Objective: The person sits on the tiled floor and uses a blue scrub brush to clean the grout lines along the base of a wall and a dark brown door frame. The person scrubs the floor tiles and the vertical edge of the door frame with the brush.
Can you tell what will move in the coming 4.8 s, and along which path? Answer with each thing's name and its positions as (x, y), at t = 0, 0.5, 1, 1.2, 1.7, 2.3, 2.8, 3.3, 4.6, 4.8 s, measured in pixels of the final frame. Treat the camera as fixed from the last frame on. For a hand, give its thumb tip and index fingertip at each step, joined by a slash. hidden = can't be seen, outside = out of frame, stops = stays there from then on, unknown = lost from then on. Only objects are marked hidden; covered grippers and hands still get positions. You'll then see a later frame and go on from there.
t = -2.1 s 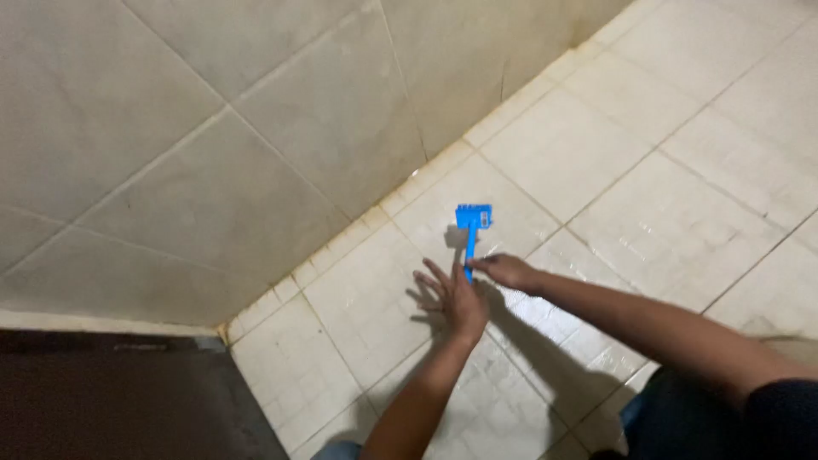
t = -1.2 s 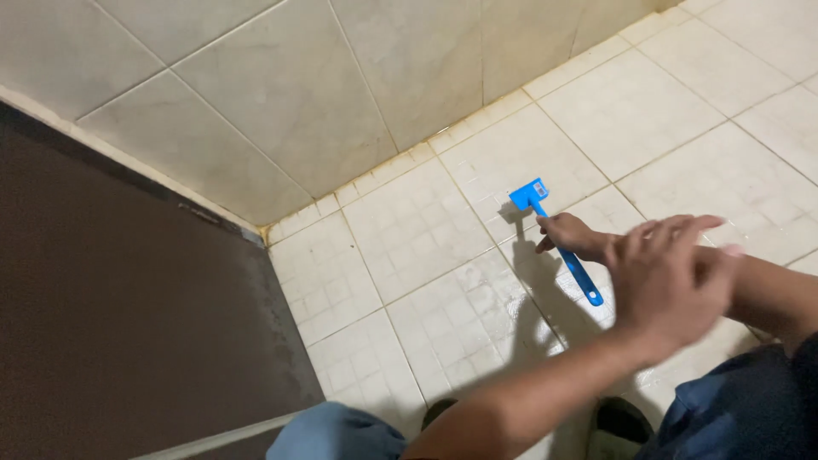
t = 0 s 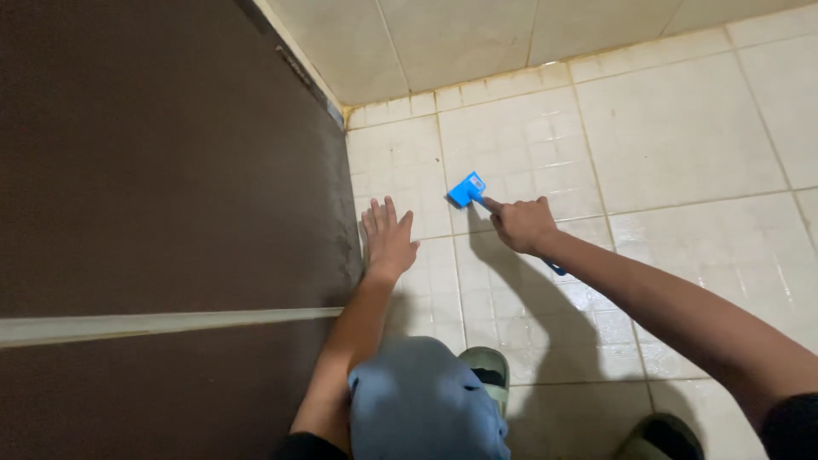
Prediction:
blue scrub brush: (483, 202) (470, 180) (459, 145) (458, 144) (470, 153) (449, 152) (462, 146) (455, 142) (441, 136) (444, 137)
left hand: (419, 243)/(409, 212) (418, 228)/(407, 197) (408, 225)/(405, 196) (413, 206)/(412, 181) (405, 188)/(396, 175) (398, 175)/(389, 157) (408, 183)/(405, 174) (407, 202)/(404, 179) (416, 210)/(395, 179) (406, 211)/(391, 186)
right hand: (496, 219)/(484, 202) (474, 192)/(471, 184) (463, 157)/(463, 155) (467, 156)/(465, 155) (477, 164)/(473, 165) (458, 158)/(446, 144) (460, 168)/(458, 143) (477, 159)/(459, 136) (461, 150)/(447, 131) (464, 148)/(450, 131)

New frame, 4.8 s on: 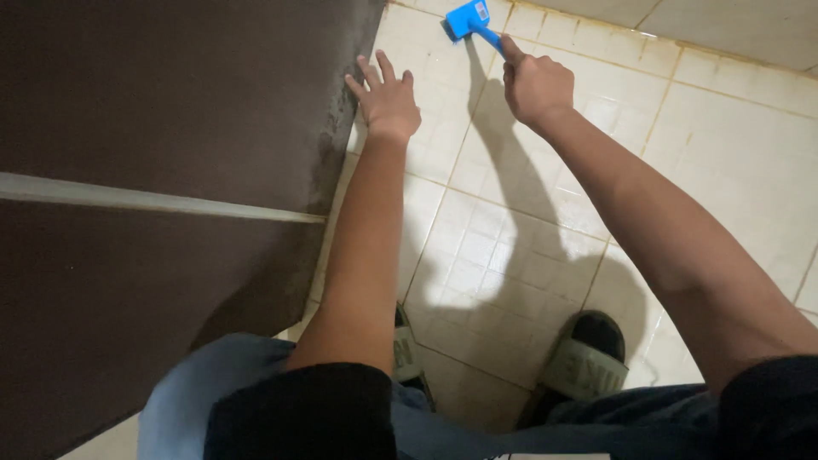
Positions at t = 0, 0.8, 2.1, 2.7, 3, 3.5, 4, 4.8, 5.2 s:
blue scrub brush: (493, 40) (494, 31) (448, 49) (465, 22) (467, 20) (452, 43) (448, 73) (525, 18) (460, 44)
left hand: (410, 109)/(407, 71) (411, 125)/(400, 89) (410, 123)/(405, 85) (394, 112)/(397, 82) (397, 112)/(401, 81) (401, 108)/(408, 78) (411, 103)/(417, 69) (402, 105)/(405, 69) (409, 102)/(414, 70)
right hand: (509, 67)/(505, 36) (501, 59)/(500, 29) (461, 70)/(452, 48) (479, 45)/(470, 22) (481, 41)/(474, 20) (467, 69)/(458, 44) (468, 99)/(457, 72) (536, 44)/(531, 22) (476, 67)/(466, 44)

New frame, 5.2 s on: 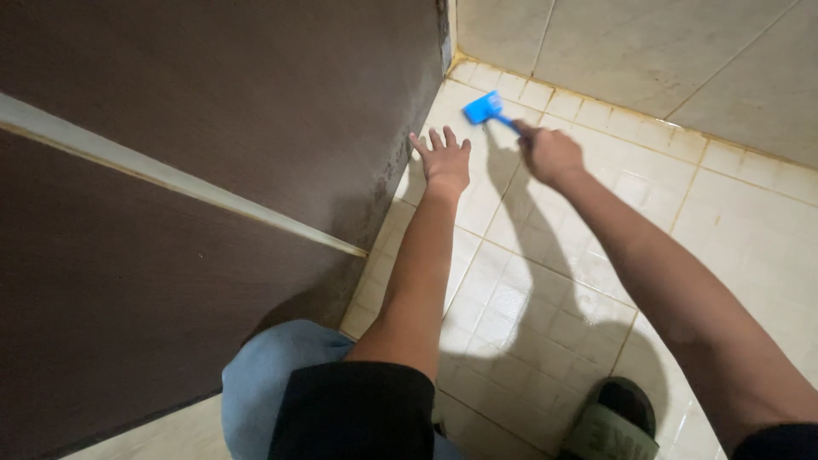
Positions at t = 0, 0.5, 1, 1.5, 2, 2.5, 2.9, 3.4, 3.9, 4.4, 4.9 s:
blue scrub brush: (509, 123) (513, 128) (571, 117) (557, 124) (518, 133) (513, 116) (511, 119) (511, 119) (513, 125) (553, 128) (584, 113)
left hand: (457, 165)/(464, 139) (454, 171)/(454, 156) (452, 169)/(454, 155) (454, 166)/(456, 151) stops
right hand: (521, 142)/(514, 123) (530, 152)/(519, 133) (582, 135)/(579, 116) (568, 142)/(563, 124) (530, 152)/(524, 134) (524, 135)/(519, 117) (522, 136)/(517, 118) (522, 137)/(517, 117) (524, 143)/(520, 124) (562, 147)/(558, 129) (591, 134)/(590, 118)

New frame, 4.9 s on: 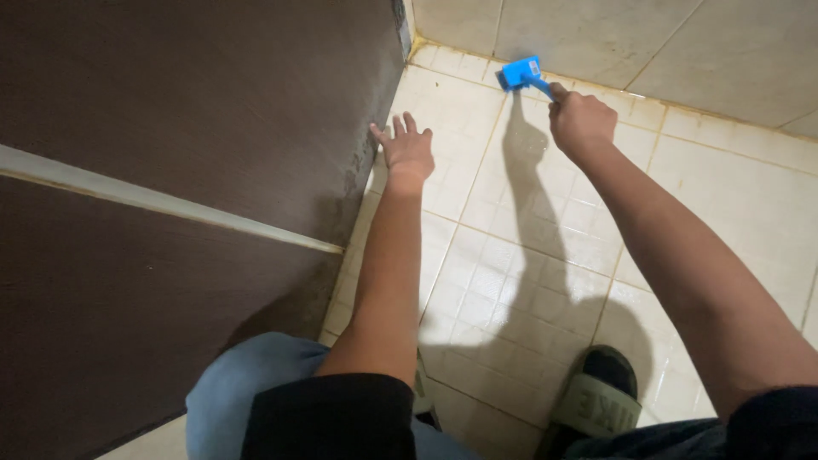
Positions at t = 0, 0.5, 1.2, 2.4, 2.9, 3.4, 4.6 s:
blue scrub brush: (544, 87) (528, 80) (503, 75) (597, 97) (544, 94) (494, 124) (504, 88)
left hand: (423, 155)/(426, 134) (421, 161)/(422, 141) (428, 165)/(426, 141) (443, 153)/(446, 134) (434, 155)/(435, 136) (423, 154)/(427, 139) (418, 162)/(425, 138)
right hand: (553, 107)/(551, 91) (536, 96)/(535, 82) (513, 91)/(511, 79) (609, 112)/(608, 100) (557, 112)/(554, 92) (516, 140)/(503, 124) (521, 103)/(514, 92)

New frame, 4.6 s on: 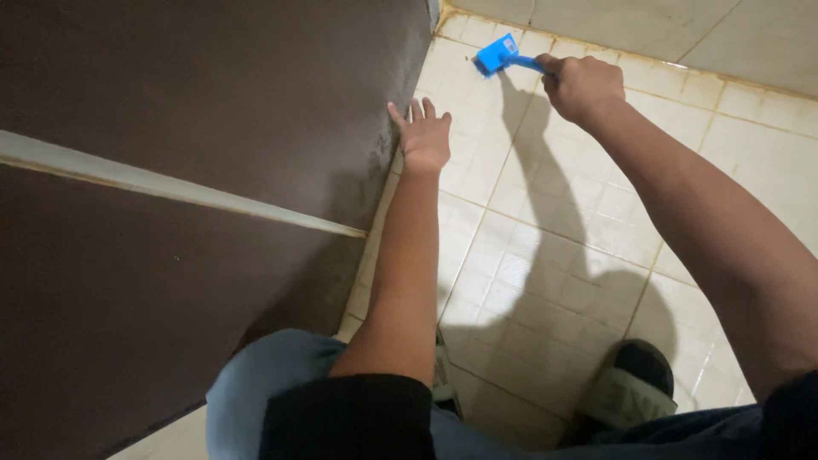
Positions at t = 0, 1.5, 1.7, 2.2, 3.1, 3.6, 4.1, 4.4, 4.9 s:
blue scrub brush: (529, 63) (465, 67) (460, 73) (463, 82) (459, 65) (446, 99) (454, 88) (457, 71) (451, 87)
left hand: (436, 142)/(444, 116) (356, 54)/outside (356, 64)/outside (362, 65)/outside (358, 36)/outside (355, 48)/outside (356, 49)/outside (355, 51)/outside (357, 57)/(362, 1)
right hand: (547, 78)/(539, 67) (478, 92)/(478, 71) (477, 97)/(473, 80) (481, 103)/(472, 89) (483, 86)/(472, 77) (465, 123)/(453, 107) (471, 113)/(462, 97) (474, 97)/(467, 81) (470, 107)/(459, 99)

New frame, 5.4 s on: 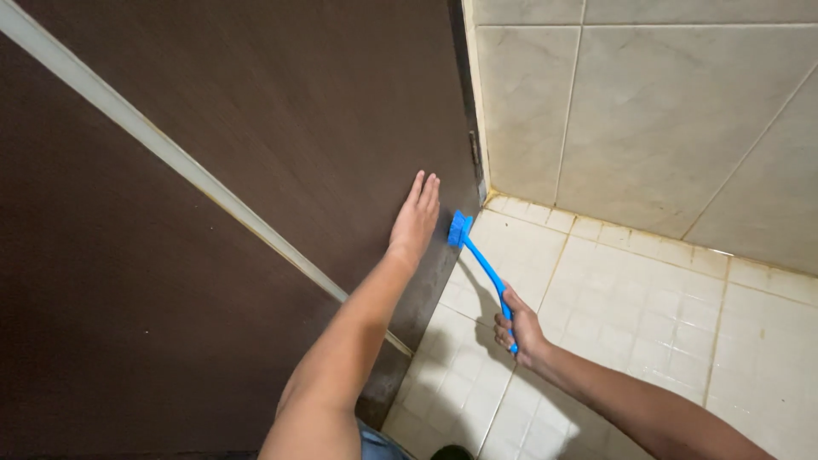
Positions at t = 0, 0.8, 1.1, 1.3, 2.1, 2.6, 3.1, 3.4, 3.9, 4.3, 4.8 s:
blue scrub brush: (491, 272) (502, 242) (504, 241) (498, 250) (482, 309) (483, 301) (494, 262) (489, 267) (472, 314) (480, 301) (491, 262)
right hand: (507, 291)/(497, 279) (517, 261)/(509, 249) (515, 259)/(509, 249) (514, 269)/(505, 259) (500, 328)/(489, 316) (499, 318)/(490, 309) (507, 283)/(499, 271) (505, 290)/(497, 277) (489, 333)/(481, 319) (493, 317)/(485, 306) (503, 280)/(497, 269)

